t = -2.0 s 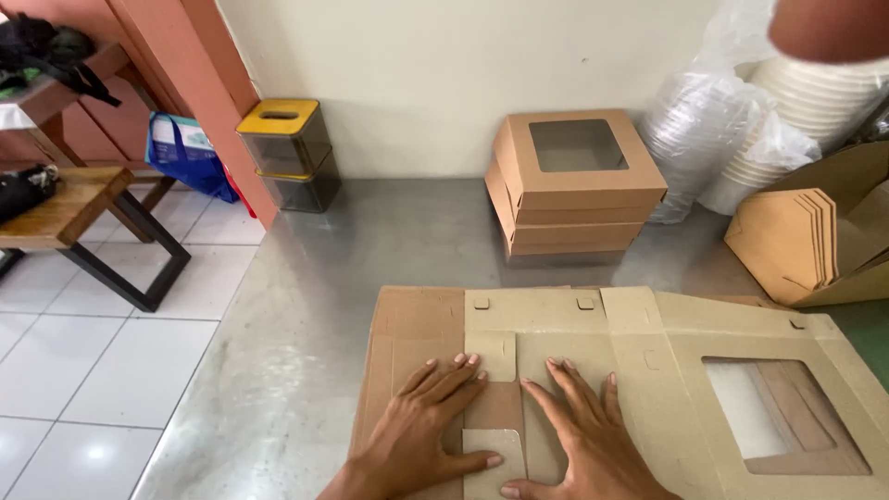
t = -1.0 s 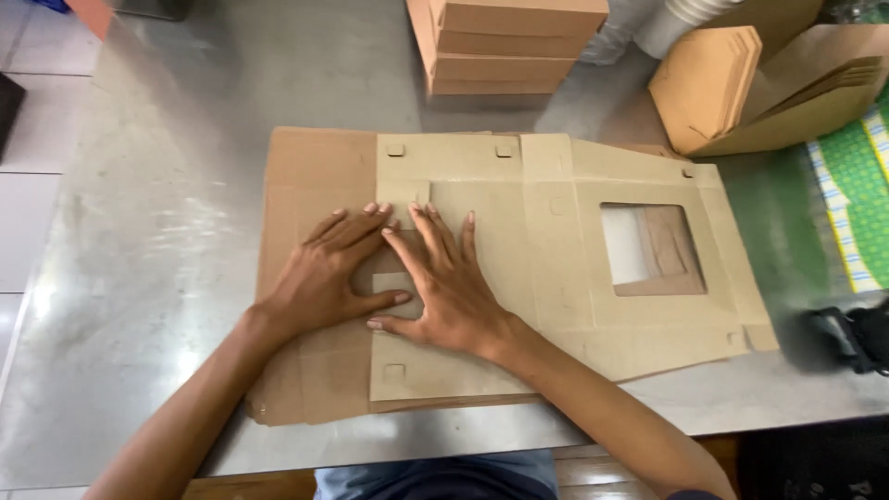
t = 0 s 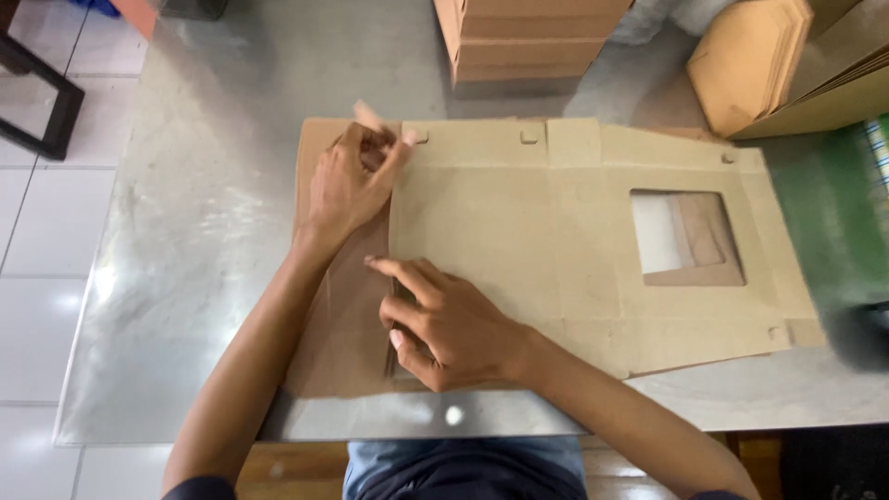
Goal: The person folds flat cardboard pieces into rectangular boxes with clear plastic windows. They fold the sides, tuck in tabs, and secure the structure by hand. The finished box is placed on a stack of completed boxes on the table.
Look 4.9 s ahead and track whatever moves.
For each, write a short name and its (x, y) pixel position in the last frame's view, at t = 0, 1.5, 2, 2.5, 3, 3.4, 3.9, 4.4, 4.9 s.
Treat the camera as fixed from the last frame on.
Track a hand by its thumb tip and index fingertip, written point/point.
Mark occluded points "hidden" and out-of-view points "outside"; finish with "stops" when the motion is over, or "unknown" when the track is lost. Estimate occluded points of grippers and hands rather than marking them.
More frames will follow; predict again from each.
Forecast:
cardboard box with clear window: (576, 250) (566, 241) (573, 251) (574, 250) (578, 243) (581, 244) (586, 242) (602, 244) (601, 230)
left hand: (418, 140)/(386, 147) (360, 165)/(378, 141) (373, 179)/(394, 140) (370, 178)/(371, 124) (358, 369)/(373, 325) (360, 384)/(382, 326) (374, 307)/(380, 306) (436, 311)/(434, 309) (443, 292)/(447, 288)
right hand: (392, 337)/(394, 326) (377, 363)/(361, 337) (378, 364)/(366, 331) (398, 380)/(389, 354) (420, 367)/(403, 345) (435, 343)/(417, 320) (463, 362)/(438, 346) (465, 357)/(453, 356) (457, 305)/(449, 310)

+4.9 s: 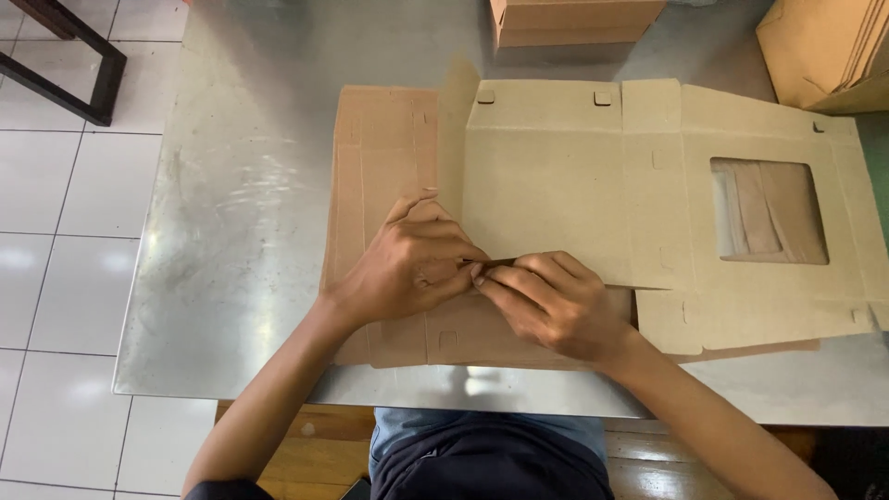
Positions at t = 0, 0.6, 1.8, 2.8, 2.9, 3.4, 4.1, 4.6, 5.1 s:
cardboard box with clear window: (650, 208) (632, 182) (638, 193) (646, 192) (646, 192) (647, 190) (653, 196) (650, 199) (631, 193)
left hand: (476, 267)/(481, 264) (469, 237)/(469, 233) (470, 236)/(478, 242) (486, 267)/(486, 246) (484, 270)/(486, 247) (474, 276)/(485, 258) (486, 292)/(495, 289) (486, 276)/(489, 278) (438, 244)/(440, 241)
right hand: (491, 281)/(483, 286) (476, 254)/(484, 267) (483, 259)/(493, 282) (493, 254)/(500, 282) (492, 252)/(499, 278) (513, 269)/(495, 256) (499, 276)/(502, 293) (491, 264)/(497, 280) (523, 243)/(510, 261)

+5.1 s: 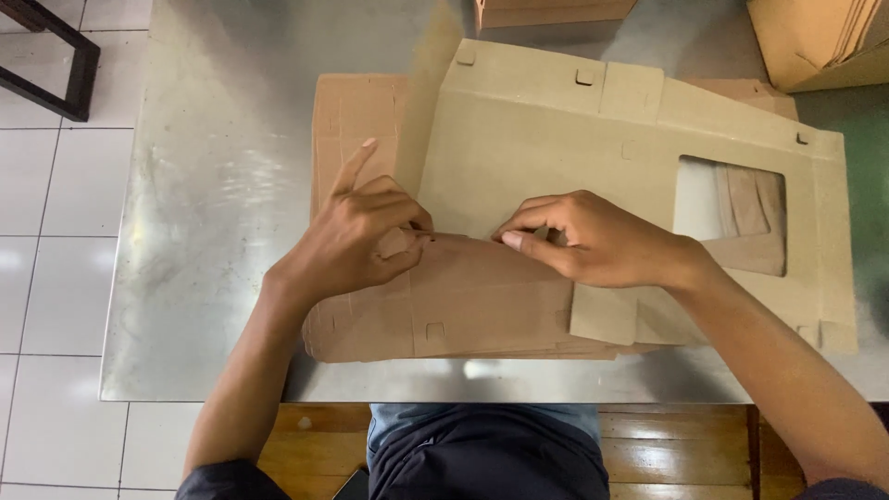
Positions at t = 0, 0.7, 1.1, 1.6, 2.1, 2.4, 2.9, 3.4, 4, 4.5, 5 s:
cardboard box with clear window: (618, 181) (598, 197) (590, 194) (548, 166) (539, 156) (535, 149) (543, 160) (542, 166) stops
left hand: (423, 238)/(425, 235) (490, 264)/(503, 264) (511, 283)/(478, 285) (489, 262)/(480, 265) (484, 258)/(488, 267) (481, 261)/(489, 268) (485, 271)/(492, 278) (494, 274)/(499, 274) (494, 274)/(502, 273) (492, 272)/(500, 273) (485, 264)/(497, 267)
right hand: (508, 236)/(497, 254) (582, 355)/(571, 298) (619, 271)/(607, 263) (528, 223)/(516, 220) (523, 234)/(498, 226) (497, 237)/(473, 228) (518, 252)/(505, 251) (508, 245)/(499, 248) (521, 247)/(503, 236) (526, 250)/(510, 241) (512, 253)/(500, 258)

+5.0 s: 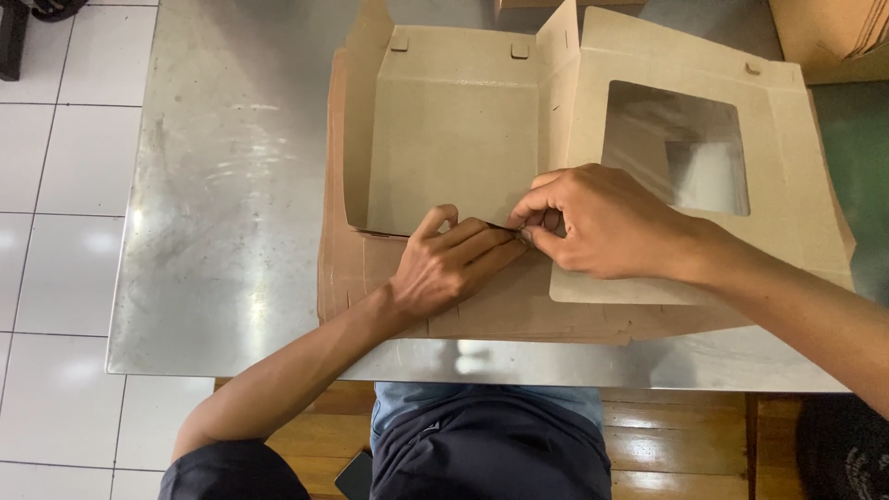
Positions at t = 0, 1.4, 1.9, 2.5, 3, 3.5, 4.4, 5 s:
cardboard box with clear window: (563, 146) (553, 135) (570, 154) (573, 233) (509, 212) (514, 155) (467, 130) (482, 124)
left hand: (503, 243)/(515, 247) (517, 257)/(520, 247) (510, 254)/(505, 261) (482, 252)/(469, 257) (403, 123)/(417, 116) (224, 88)/(288, 59) (509, 277)/(513, 231) (553, 259)/(528, 242)
right hand: (532, 232)/(519, 237) (526, 233)/(529, 251) (537, 249)/(546, 260) (550, 309)/(514, 249) (506, 245)/(597, 227) (488, 125)/(571, 164) (683, 188)/(612, 185) (710, 211)/(683, 234)

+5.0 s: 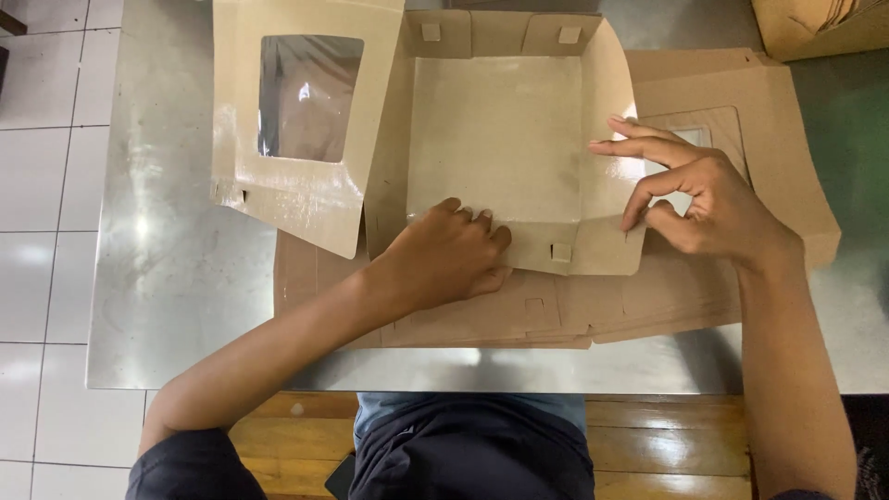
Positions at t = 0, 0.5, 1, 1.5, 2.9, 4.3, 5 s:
cardboard box with clear window: (417, 132) (415, 111) (408, 104) (384, 115) (324, 112) (326, 88) (328, 89)
left hand: (504, 264)/(478, 248) (492, 207)/(463, 223) (479, 190)/(443, 211) (466, 197)/(424, 220) (450, 203)/(460, 209) (472, 168)/(470, 185) (470, 168)/(480, 176)
right hand: (655, 209)/(627, 235) (643, 213)/(615, 211) (626, 199)/(619, 199) (585, 236)/(577, 230) (553, 151)/(553, 138) (506, 143)/(486, 142) (509, 146)/(494, 146)

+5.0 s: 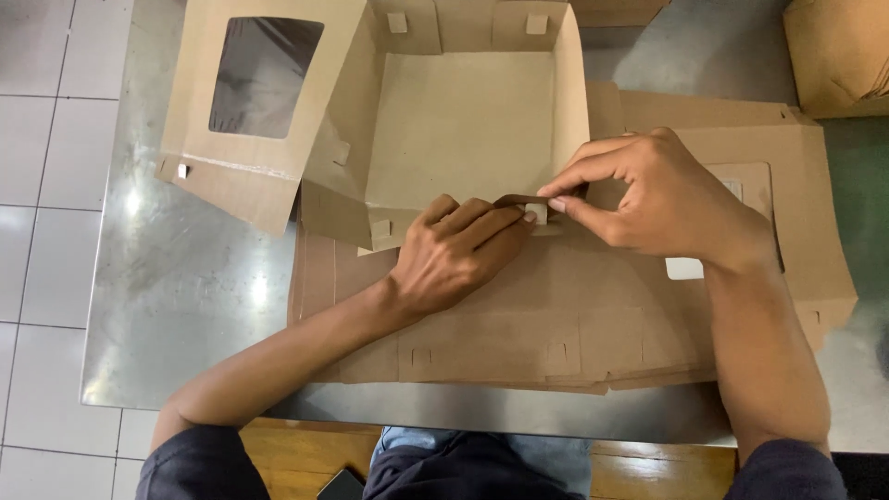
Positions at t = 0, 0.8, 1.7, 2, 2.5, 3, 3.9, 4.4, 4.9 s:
cardboard box with clear window: (372, 125) (370, 114) (374, 108) (373, 114) (372, 113) (364, 110) (429, 92) (424, 105) (438, 112)
left hand: (511, 216)/(522, 226) (513, 207)/(520, 222) (529, 232)/(506, 235) (526, 230)/(502, 240) (508, 225)/(508, 233) (496, 216)/(497, 230) (415, 214)/(445, 172) (442, 225)/(457, 224) (409, 182)/(414, 184)
right hand: (557, 201)/(541, 198) (538, 218)/(528, 211) (535, 240)/(541, 241) (539, 248)/(543, 248) (545, 225)/(547, 229) (569, 211)/(539, 206) (622, 183)/(601, 172) (500, 216)/(498, 206) (514, 205)/(508, 204)

